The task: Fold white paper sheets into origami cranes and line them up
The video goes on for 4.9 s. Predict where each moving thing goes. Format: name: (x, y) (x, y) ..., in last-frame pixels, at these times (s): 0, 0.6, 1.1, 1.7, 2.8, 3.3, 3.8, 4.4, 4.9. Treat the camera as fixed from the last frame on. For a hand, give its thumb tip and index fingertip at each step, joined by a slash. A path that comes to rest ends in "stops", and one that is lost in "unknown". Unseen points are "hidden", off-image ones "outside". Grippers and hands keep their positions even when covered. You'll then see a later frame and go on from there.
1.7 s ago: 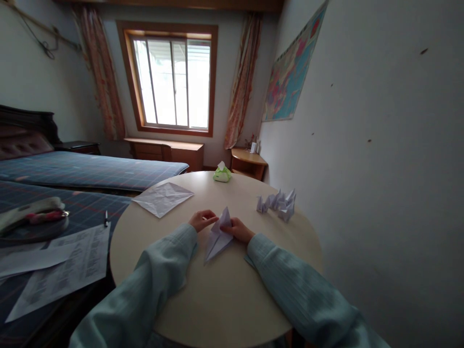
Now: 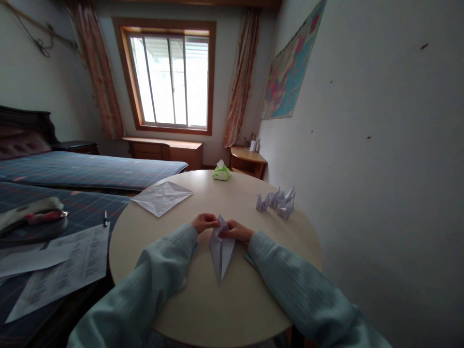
white origami paper being folded: (221, 246) (221, 247) (221, 247) (217, 238) (219, 243) (221, 227) (222, 226) (221, 233) (221, 234)
left hand: (222, 226)/(216, 226) (221, 225)/(218, 226) (221, 226)/(217, 226) (221, 218)/(218, 218) (219, 212)/(219, 213) (220, 219)/(217, 220) (220, 221)/(214, 222) stops
right hand: (219, 237)/(219, 236) (219, 237)/(219, 237) (219, 237)/(219, 237) (218, 230)/(217, 231) (218, 234)/(218, 238) (221, 222)/(217, 223) (222, 220)/(219, 219) (220, 224)/(217, 225) (220, 225)/(218, 227)

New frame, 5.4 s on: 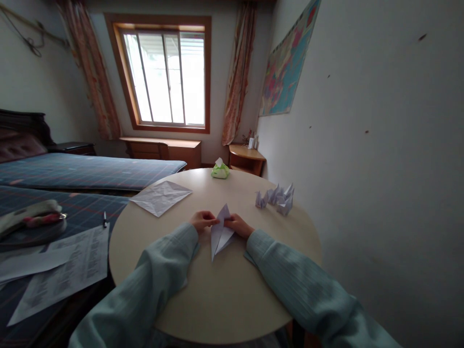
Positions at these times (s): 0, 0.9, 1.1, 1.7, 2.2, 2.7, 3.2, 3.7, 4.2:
white origami paper being folded: (220, 232) (218, 227) (219, 226) (219, 229) (218, 218) (217, 216) (218, 219) (219, 221) (220, 223)
left hand: (221, 222)/(214, 222) (212, 222)/(209, 222) (213, 223)/(210, 219) (219, 231)/(221, 219) (211, 222)/(218, 220) (217, 223)/(220, 221) stops
right hand: (219, 223)/(217, 225) (223, 222)/(222, 220) (223, 222)/(222, 211) (221, 221)/(217, 217) (224, 219)/(225, 219) (218, 223)/(219, 222) (224, 221)/(219, 223) (223, 220)/(219, 215) (224, 220)/(218, 214)

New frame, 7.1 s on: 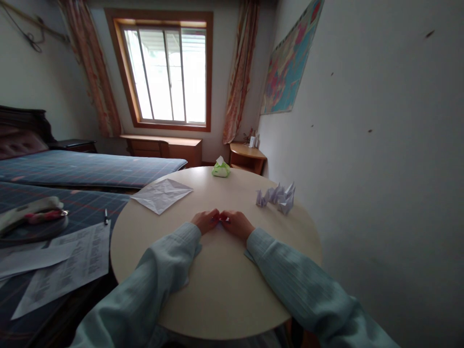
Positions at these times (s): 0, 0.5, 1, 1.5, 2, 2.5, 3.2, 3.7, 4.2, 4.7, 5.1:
white origami paper being folded: (221, 220) (226, 207) (224, 212) (223, 215) (222, 217) (226, 214) (224, 212) (227, 210) (227, 210) (224, 217) (225, 217)
left hand: (217, 221)/(219, 218) (210, 202)/(205, 193) (221, 210)/(216, 212) (223, 214)/(219, 213) (223, 214)/(222, 211) (219, 211)/(217, 205) (223, 213)/(219, 213) (217, 205)/(219, 213) (221, 209)/(220, 217) (223, 213)/(220, 221) (225, 216)/(222, 220)
right hand: (224, 223)/(220, 220) (230, 206)/(235, 207) (225, 213)/(224, 211) (227, 207)/(220, 210) (225, 209)/(222, 211) (227, 208)/(226, 209) (225, 212)/(225, 210) (227, 209)/(228, 207) (226, 210)/(229, 209) (222, 214)/(225, 214) (224, 213)/(228, 214)

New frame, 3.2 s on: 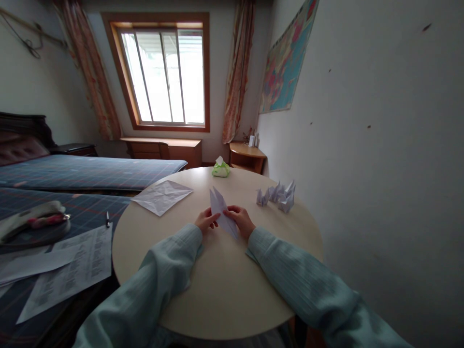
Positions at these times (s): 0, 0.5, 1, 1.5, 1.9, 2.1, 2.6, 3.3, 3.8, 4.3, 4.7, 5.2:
left hand: (223, 214)/(219, 213) (217, 206)/(219, 213) (221, 209)/(220, 217) (223, 213)/(220, 221) (224, 216)/(222, 221) (224, 215)/(222, 219) (224, 215)/(219, 217) (226, 217)/(223, 216) (222, 213)/(221, 216) stops
right hand: (225, 212)/(224, 210) (227, 209)/(228, 207) (226, 210)/(229, 209) (222, 214)/(225, 214) (223, 214)/(228, 214) (223, 214)/(229, 215) (224, 216)/(230, 218) (223, 215)/(229, 218) (224, 213)/(223, 218) (225, 216)/(223, 213) (225, 211)/(232, 204) (226, 213)/(226, 209)

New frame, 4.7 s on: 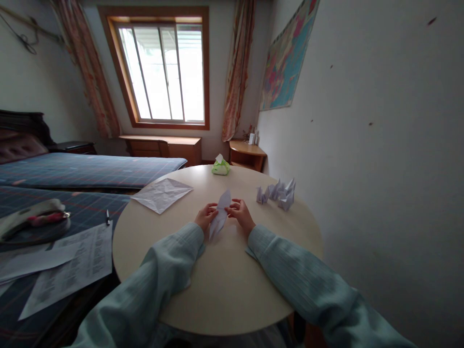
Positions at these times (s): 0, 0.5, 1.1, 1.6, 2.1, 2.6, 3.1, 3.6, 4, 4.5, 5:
white origami paper being folded: (220, 213) (224, 208) (232, 234) (227, 224) (221, 218) (220, 222) (221, 222) (218, 223) (214, 223) (216, 224) (219, 225)
left hand: (221, 211)/(217, 206) (221, 212)/(219, 212) (220, 228)/(220, 221) (219, 222)/(226, 220) (217, 222)/(222, 215) (217, 215)/(214, 221) (215, 218)/(216, 217) (214, 216)/(217, 213) (213, 217)/(212, 208) (214, 214)/(214, 205) (209, 203)/(212, 199)
right hand: (225, 208)/(232, 202) (227, 211)/(226, 207) (224, 227)/(226, 222) (228, 215)/(228, 213) (229, 218)/(222, 217) (224, 217)/(222, 220) (224, 219)/(222, 212) (224, 219)/(221, 211) (224, 219)/(221, 208) (221, 221)/(218, 217) (219, 220)/(218, 217)

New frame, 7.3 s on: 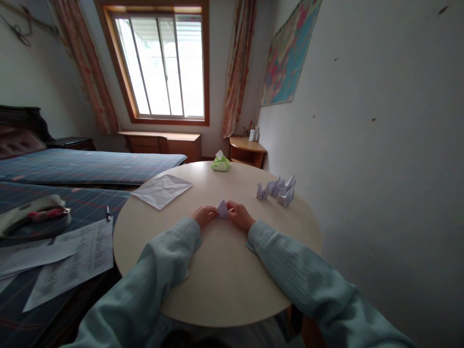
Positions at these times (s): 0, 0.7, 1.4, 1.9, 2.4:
left hand: (218, 215)/(221, 217) (214, 213)/(218, 204) (216, 214)/(216, 212) (219, 216)/(219, 205) (216, 213)/(219, 207)
right hand: (230, 212)/(224, 212) (223, 213)/(222, 205) (223, 213)/(220, 212) (221, 216)/(223, 201) (222, 216)/(224, 200)

